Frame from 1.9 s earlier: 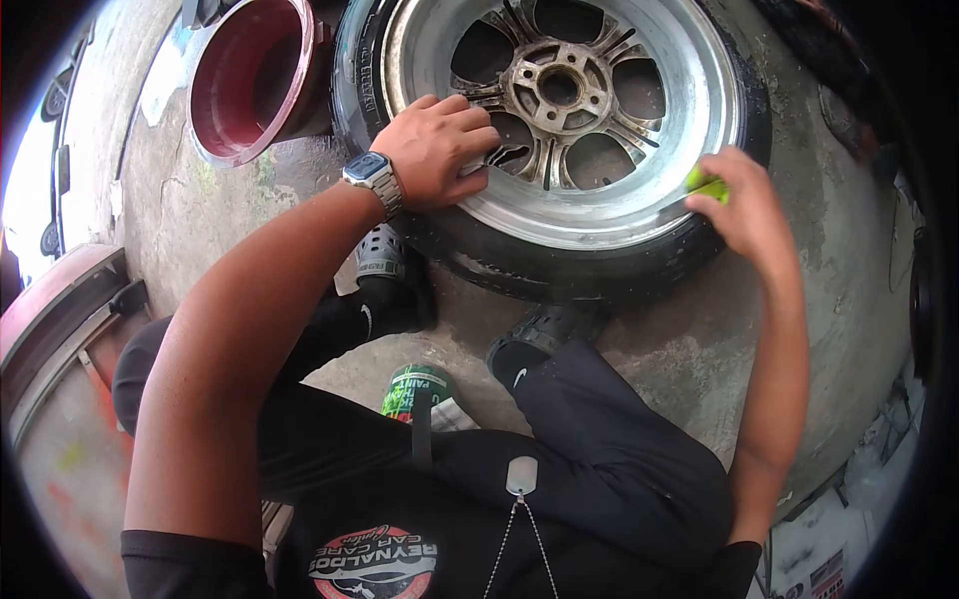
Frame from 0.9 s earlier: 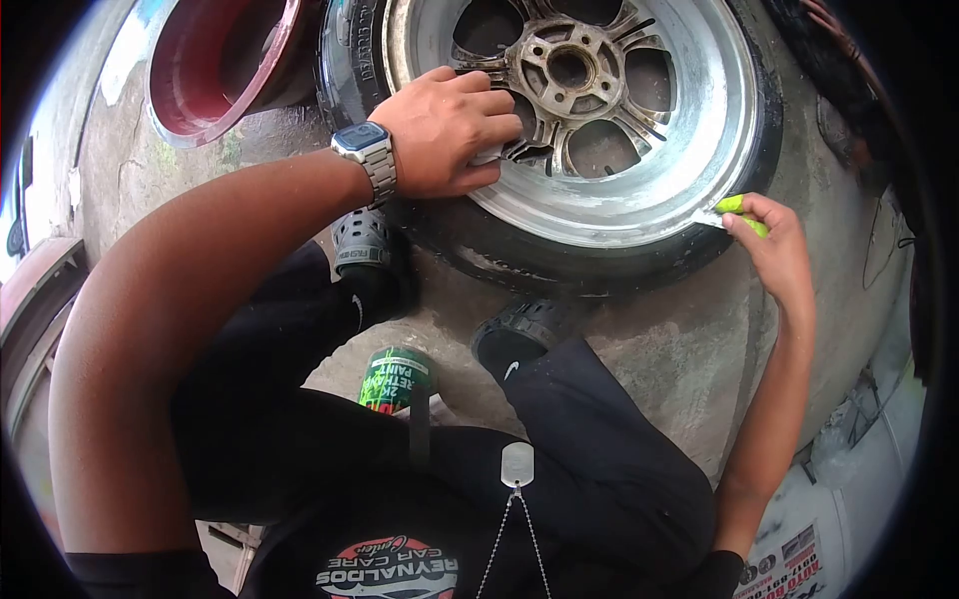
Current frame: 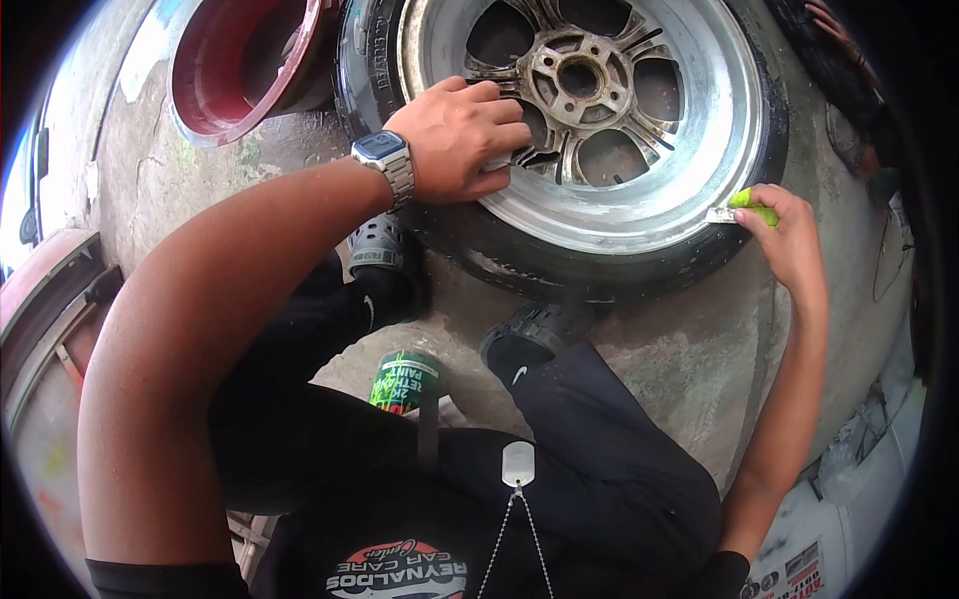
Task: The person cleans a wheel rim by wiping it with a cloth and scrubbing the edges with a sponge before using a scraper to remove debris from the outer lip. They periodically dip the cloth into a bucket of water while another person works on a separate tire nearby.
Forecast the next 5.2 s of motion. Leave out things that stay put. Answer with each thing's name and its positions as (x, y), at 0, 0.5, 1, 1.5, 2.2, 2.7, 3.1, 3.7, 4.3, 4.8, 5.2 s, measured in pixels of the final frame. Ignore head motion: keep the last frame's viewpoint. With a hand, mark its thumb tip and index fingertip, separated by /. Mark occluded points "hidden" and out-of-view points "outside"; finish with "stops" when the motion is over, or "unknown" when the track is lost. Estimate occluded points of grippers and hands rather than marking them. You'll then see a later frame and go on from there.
metal scraper blade with lime-green cloth wrap: (742, 208) (754, 197) (747, 183) (736, 179) (761, 155) (748, 155) (746, 183) (743, 200) (731, 209) (726, 212) (753, 199)
right hand: (738, 214)/(742, 203) (749, 205)/(757, 196) (748, 189)/(753, 177) (738, 188)/(742, 174) (756, 161)/(763, 151) (745, 167)/(751, 155) (745, 185)/(753, 183) (743, 198)/(750, 197) (734, 210)/(740, 209) (736, 205)/(742, 202) (751, 198)/(760, 198)

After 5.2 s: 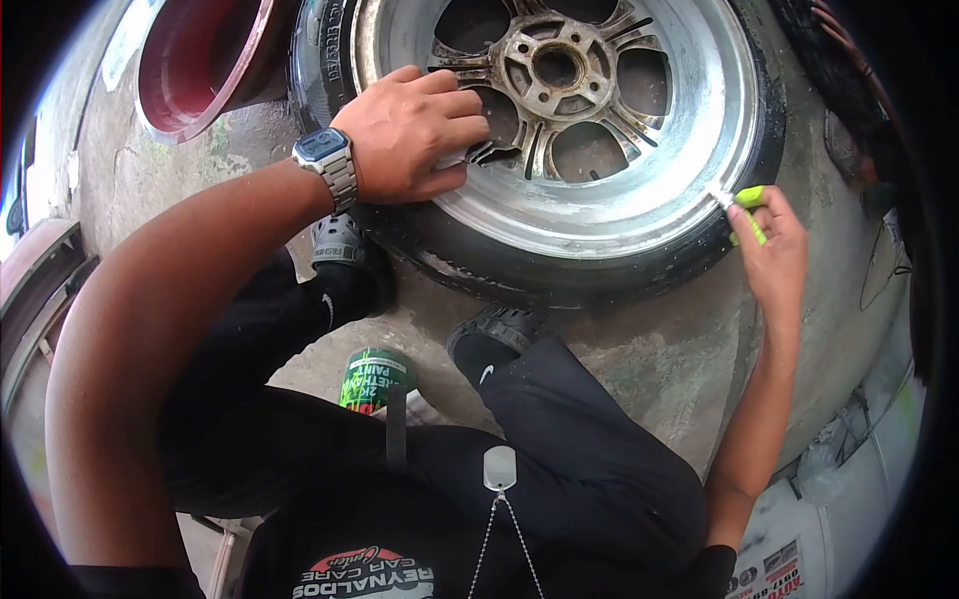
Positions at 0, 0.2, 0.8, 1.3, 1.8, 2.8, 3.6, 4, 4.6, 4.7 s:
metal scraper blade with lime-green cloth wrap: (740, 205) (740, 206) (741, 215) (757, 206) (752, 172) (776, 156) (776, 173) (781, 150) (775, 139) (765, 149)
right hand: (738, 205)/(749, 205) (735, 209)/(745, 209) (730, 219)/(735, 218) (749, 210)/(753, 202) (745, 188)/(756, 172) (778, 158)/(784, 153) (778, 168)/(787, 167) (780, 153)/(789, 147) (774, 149)/(779, 138) (771, 150)/(776, 139)

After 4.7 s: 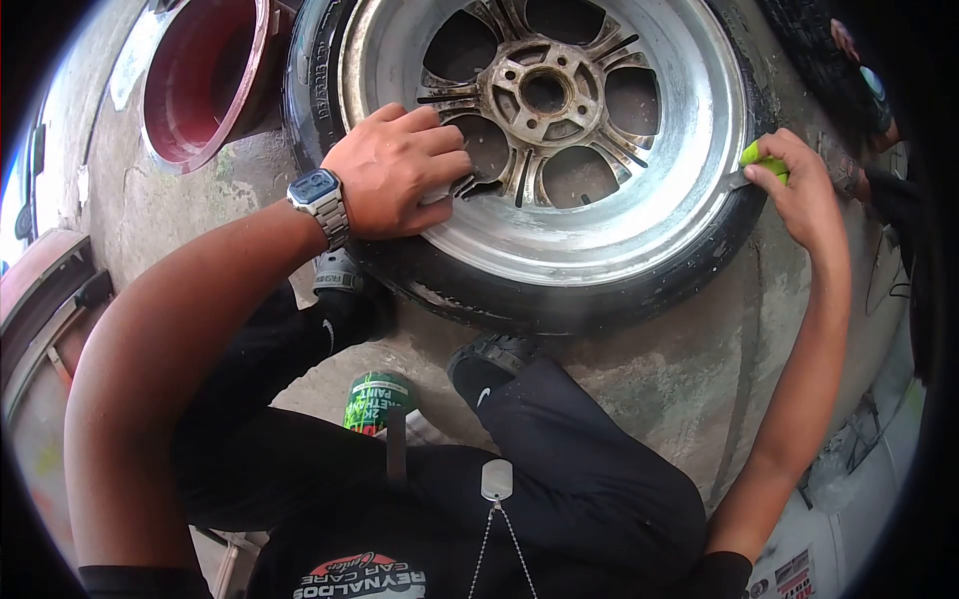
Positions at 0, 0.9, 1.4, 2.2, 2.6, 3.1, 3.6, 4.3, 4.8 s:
metal scraper blade with lime-green cloth wrap: (754, 163) (764, 155) (753, 177) (755, 187) (767, 176) (771, 198) (770, 173) (756, 175) (761, 141)
right hand: (761, 163)/(765, 152) (761, 166)/(767, 154) (755, 184)/(761, 173) (753, 185)/(764, 180) (765, 179)/(776, 176) (771, 204)/(778, 196) (772, 183)/(778, 172) (746, 169)/(762, 175) (748, 146)/(764, 152)

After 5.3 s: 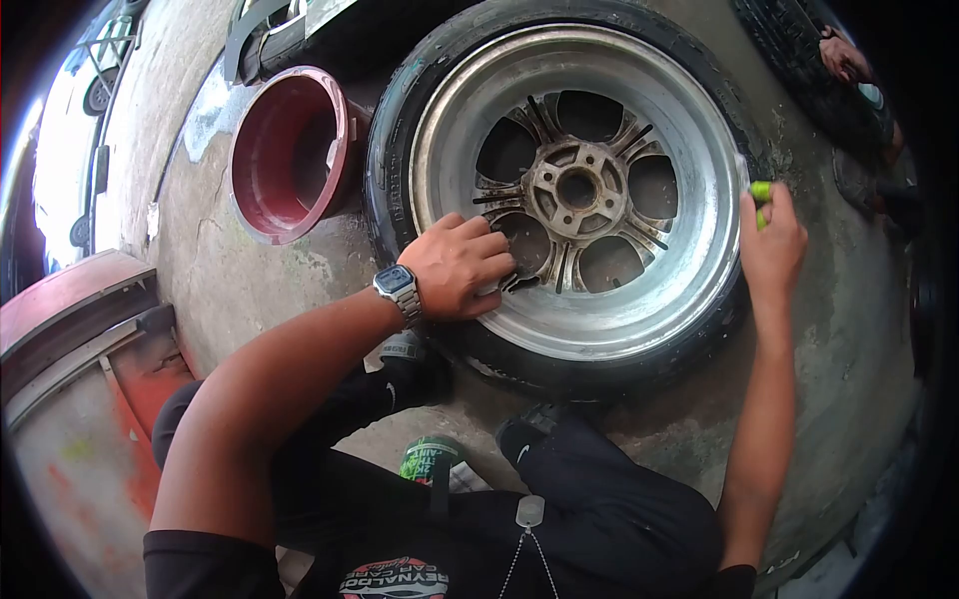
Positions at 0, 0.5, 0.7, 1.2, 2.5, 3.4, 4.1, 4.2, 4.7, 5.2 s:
metal scraper blade with lime-green cloth wrap: (755, 192) (758, 222) (758, 227) (757, 200) (755, 226) (756, 229) (751, 228) (746, 217) (737, 245) (735, 215)
right hand: (747, 198)/(761, 199) (750, 224)/(762, 227) (749, 232)/(763, 236) (747, 210)/(762, 213) (747, 229)/(759, 232) (744, 225)/(757, 231) (742, 229)/(754, 234) (738, 224)/(750, 226) (731, 226)/(740, 223) (729, 216)/(743, 212)

